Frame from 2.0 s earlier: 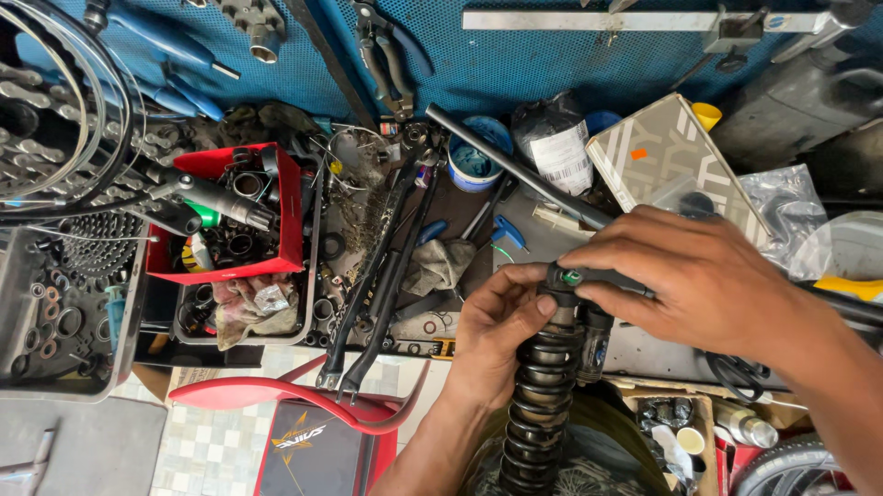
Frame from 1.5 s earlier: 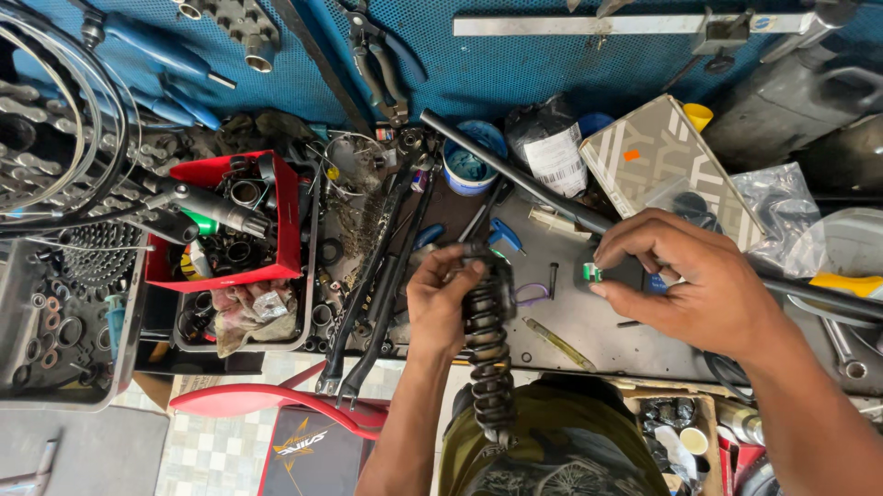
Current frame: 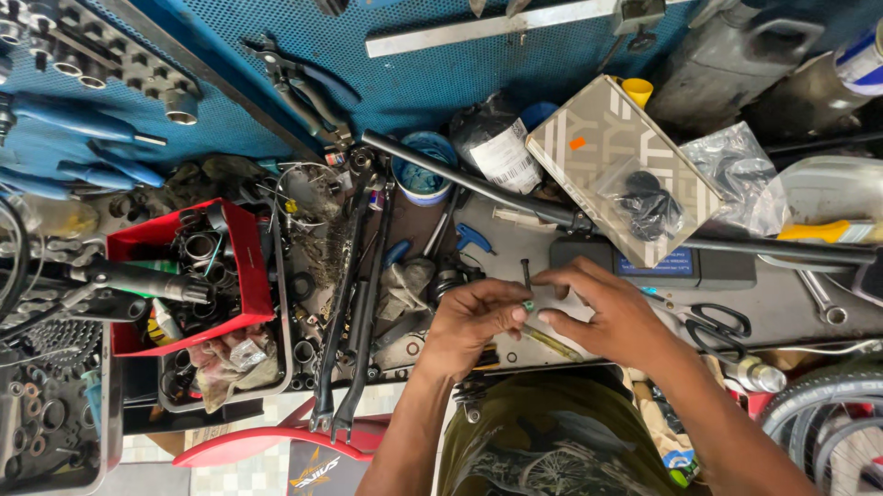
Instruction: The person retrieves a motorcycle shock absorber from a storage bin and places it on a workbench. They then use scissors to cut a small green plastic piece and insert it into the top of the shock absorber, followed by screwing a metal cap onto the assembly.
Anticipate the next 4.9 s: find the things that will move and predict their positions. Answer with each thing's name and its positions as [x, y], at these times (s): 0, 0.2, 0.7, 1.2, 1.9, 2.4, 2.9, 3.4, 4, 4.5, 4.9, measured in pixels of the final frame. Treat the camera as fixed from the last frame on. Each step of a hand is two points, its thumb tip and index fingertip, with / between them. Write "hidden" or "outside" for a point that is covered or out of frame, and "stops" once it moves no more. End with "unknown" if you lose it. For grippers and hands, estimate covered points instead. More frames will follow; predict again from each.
small green plastic piece: [528, 306] [523, 307] [547, 319] [546, 303] [545, 313] [549, 313] [550, 312] [517, 308] [486, 348] [509, 346] [551, 307]
black-handled scissors: [695, 320] [695, 320] [691, 315] [714, 373] [633, 410] [611, 401] [608, 402] [636, 364] [659, 325] [639, 352] [639, 352]
left hand: [520, 312]/[523, 296] [523, 319]/[519, 298] [545, 330]/[536, 311] [552, 320]/[532, 300] [543, 323]/[525, 314] [544, 325]/[534, 309] [546, 318]/[534, 304] [518, 316]/[499, 311] [473, 353]/[482, 346] [497, 347]/[513, 348] [466, 298]/[415, 285]
right hand: [550, 322]/[544, 288] [551, 331]/[541, 303] [713, 341]/[714, 300] [723, 417]/[695, 350] [621, 449]/[607, 391] [588, 429]/[580, 379] [582, 421]/[579, 372] [634, 388]/[641, 332] [694, 346]/[683, 319] [510, 363]/[510, 333] [553, 323]/[554, 300]

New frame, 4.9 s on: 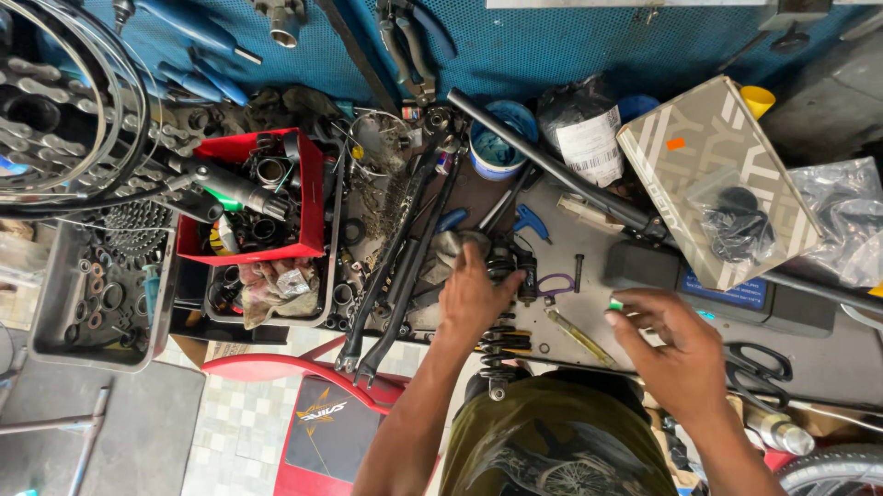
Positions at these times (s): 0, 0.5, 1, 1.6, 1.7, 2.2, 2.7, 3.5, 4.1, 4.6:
black coil-spring shock absorber: [499, 311] [506, 308] [557, 358] [583, 377] [582, 380] [580, 390] [582, 395] stops
small green plastic piece: [615, 304] [655, 293] [668, 234] [611, 268] [611, 272] [607, 283] [611, 288] [610, 298] [625, 299] hidden
left hand: [521, 277]/[472, 252] [526, 278]/[491, 231] [561, 295]/[561, 262] [620, 323]/[584, 265] [618, 329]/[582, 270] [625, 355]/[585, 276] [627, 362]/[587, 281] [632, 371]/[592, 287] [636, 375]/[596, 292] [629, 369]/[587, 288]
right hand: [613, 321]/[620, 298] [653, 312]/[670, 288] [678, 259]/[691, 223] [621, 290]/[632, 254] [624, 294]/[633, 259] [620, 308]/[629, 274] [626, 323]/[631, 278] [629, 340]/[632, 296] [635, 332]/[650, 304] [644, 326]/[642, 294]

